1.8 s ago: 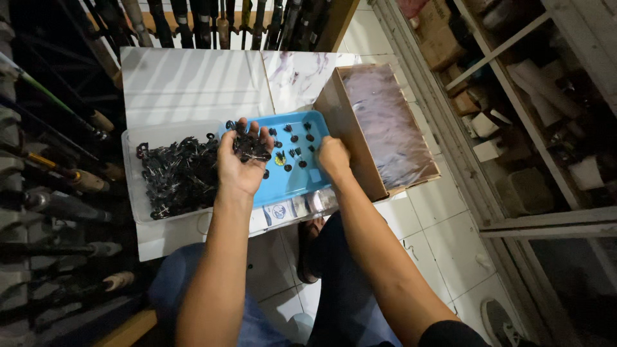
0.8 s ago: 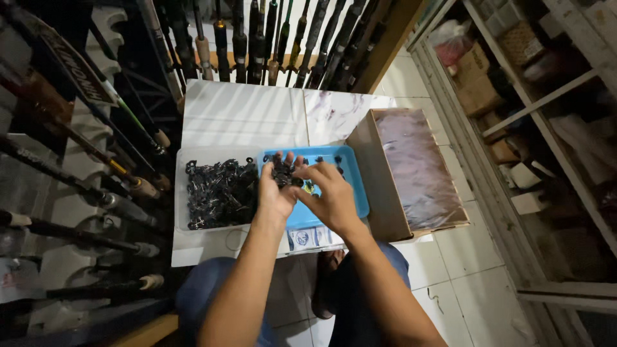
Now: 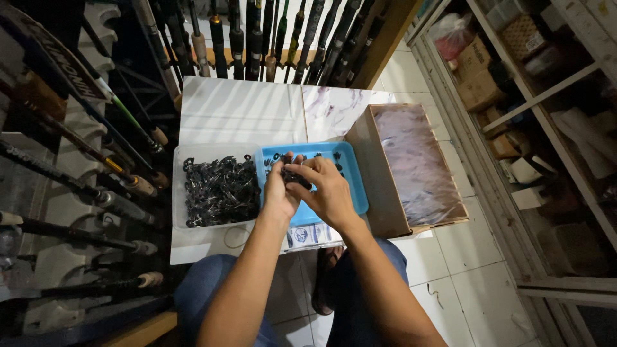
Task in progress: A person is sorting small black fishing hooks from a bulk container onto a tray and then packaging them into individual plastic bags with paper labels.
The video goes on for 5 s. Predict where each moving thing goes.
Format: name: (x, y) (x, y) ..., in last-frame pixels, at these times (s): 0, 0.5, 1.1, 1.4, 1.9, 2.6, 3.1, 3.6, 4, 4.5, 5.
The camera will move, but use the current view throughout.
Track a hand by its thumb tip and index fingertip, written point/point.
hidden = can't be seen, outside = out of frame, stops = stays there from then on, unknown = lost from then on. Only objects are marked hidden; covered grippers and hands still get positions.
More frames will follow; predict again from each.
handful of small black hooks: (291, 173) (296, 175) (295, 172) (299, 173) (305, 174) (302, 173) (294, 170) (294, 170) (298, 172) (291, 171) (298, 173)
left hand: (285, 160)/(291, 154) (285, 162)/(293, 156) (283, 158)/(292, 152) (288, 160)/(298, 156) (297, 162)/(308, 158) (297, 158)/(308, 155) (291, 155)/(298, 153) (291, 154)/(301, 154) (295, 157)/(305, 156) (288, 153)/(297, 153) (294, 159)/(302, 157)
right hand: (291, 184)/(290, 168) (310, 172)/(307, 158) (325, 173)/(321, 160) (324, 167)/(323, 163) (319, 165)/(318, 160) (325, 170)/(319, 166) (332, 159)/(330, 148) (317, 166)/(320, 157) (315, 169)/(317, 153) (325, 165)/(321, 163) (314, 171)/(319, 164)

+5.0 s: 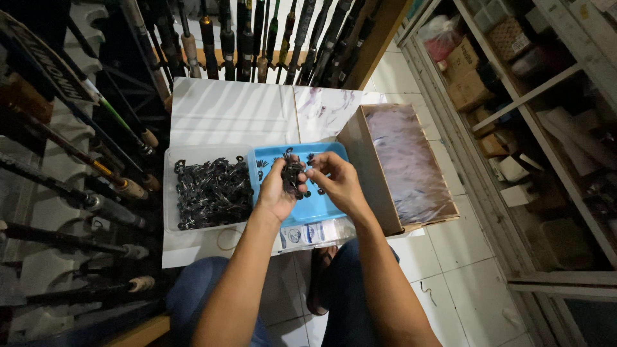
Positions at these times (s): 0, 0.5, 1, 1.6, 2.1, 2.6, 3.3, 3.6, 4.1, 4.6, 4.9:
handful of small black hooks: (292, 174) (288, 174) (293, 176) (289, 175) (289, 173) (289, 173) (307, 186) (305, 187) (285, 175) (270, 166) (265, 164)
small cluster of black hooks: hidden hidden hidden hidden hidden hidden (333, 155) (332, 154) (341, 173) stops
left hand: (288, 160)/(296, 159) (288, 158)/(293, 158) (290, 159)/(299, 159) (285, 159)/(296, 159) (282, 155)/(293, 157) (285, 156)/(295, 159) (311, 166)/(323, 171) (308, 167)/(323, 168) (285, 155)/(296, 154) (268, 147)/(279, 143) (261, 147)/(273, 142)
right hand: (308, 172)/(312, 165) (309, 169)/(313, 169) (303, 172)/(308, 170) (302, 174)/(303, 172) (306, 173)/(302, 170) (311, 169)/(308, 161) (331, 155)/(332, 147) (334, 153)/(336, 144) (342, 173)/(343, 173) (344, 180)/(349, 182) (347, 180)/(344, 183)

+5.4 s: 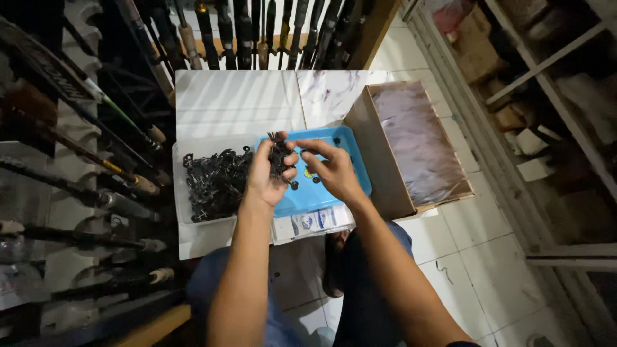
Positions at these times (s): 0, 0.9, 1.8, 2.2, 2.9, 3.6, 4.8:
handful of small black hooks: (278, 157) (281, 160) (246, 153) stops
small cluster of black hooks: hidden (320, 134) (291, 186) (284, 192) stops
left hand: (275, 139)/(286, 134) (279, 142)/(290, 137) (240, 134)/(248, 127) stops
right hand: (304, 154)/(298, 143) (315, 145)/(312, 147) (290, 182)/(289, 182) (298, 192)/(299, 191) (291, 191)/(296, 193) (301, 194)/(303, 196) (286, 193)/(286, 193)

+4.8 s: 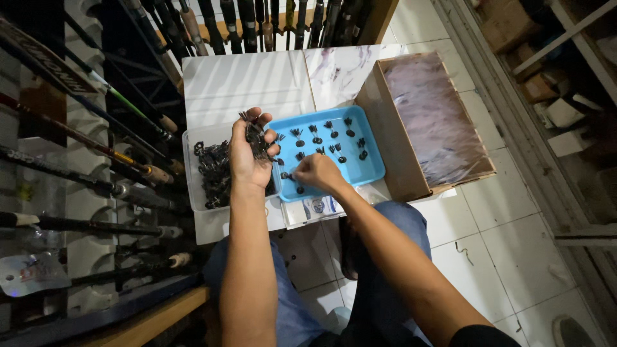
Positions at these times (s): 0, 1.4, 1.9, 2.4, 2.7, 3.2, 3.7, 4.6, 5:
handful of small black hooks: (255, 138) (256, 137) (281, 146) (285, 144) (284, 145) (262, 142) stops
left hand: (248, 119)/(257, 112) (248, 119)/(257, 112) (267, 131)/(271, 117) (271, 135)/(279, 122) (266, 136)/(275, 123) (250, 126)/(253, 117) (242, 125)/(247, 115) stops
right hand: (297, 176)/(297, 177) (301, 170)/(304, 159) (296, 158)/(302, 146) (315, 137)/(309, 128) (317, 142)/(312, 132) (334, 153)/(335, 147) (331, 174)/(333, 172) (327, 174)/(331, 172) (318, 178)/(328, 175)

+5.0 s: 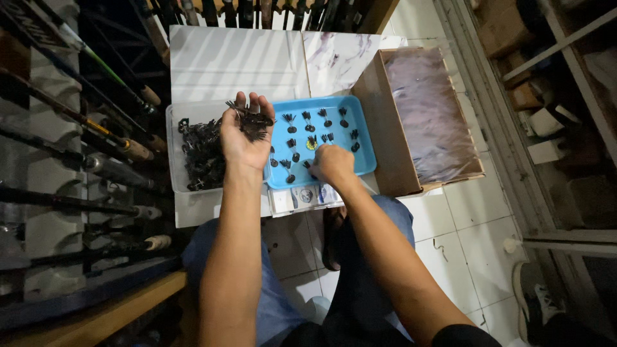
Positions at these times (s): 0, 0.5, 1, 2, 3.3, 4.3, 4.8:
handful of small black hooks: (252, 123) (264, 124) (275, 127) (263, 122) (261, 123) (300, 142) (313, 147)
left hand: (237, 104)/(242, 94) (250, 105)/(258, 93) (266, 108)/(271, 98) (249, 104)/(256, 95) (248, 106)/(255, 96) (295, 117)/(306, 108) (305, 125)/(317, 123)
right hand: (311, 166)/(321, 164) (298, 133)/(294, 122) (296, 147)/(294, 141) (316, 169)/(318, 168) (317, 154)/(322, 157) (317, 123)/(317, 118) (322, 118)/(328, 113)

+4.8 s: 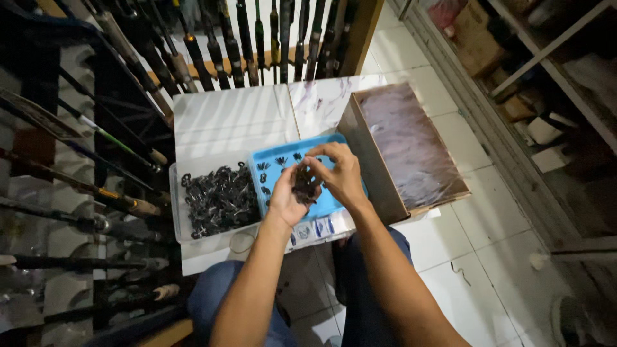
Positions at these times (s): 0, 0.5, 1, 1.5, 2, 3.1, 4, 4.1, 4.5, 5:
handful of small black hooks: (305, 185) (274, 176) (267, 175) (267, 176) (265, 174) (275, 173) (298, 179) (295, 180) (275, 174) (273, 173)
left hand: (296, 166)/(306, 163) (260, 157)/(270, 149) (252, 155)/(261, 148) (251, 155)/(260, 148) (251, 154)/(259, 148) (255, 155)/(268, 140) (283, 158)/(300, 146) (282, 159)/(299, 146) (260, 154)/(275, 140) (258, 154)/(272, 139)
right hand: (304, 160)/(308, 155) (328, 188)/(327, 184) (323, 195)/(322, 188) (320, 180)/(326, 175) (322, 186)/(324, 183) (301, 164)/(305, 161) (304, 163)/(309, 163) (306, 158)/(309, 159) (329, 188)/(332, 192) (327, 196)/(334, 192)

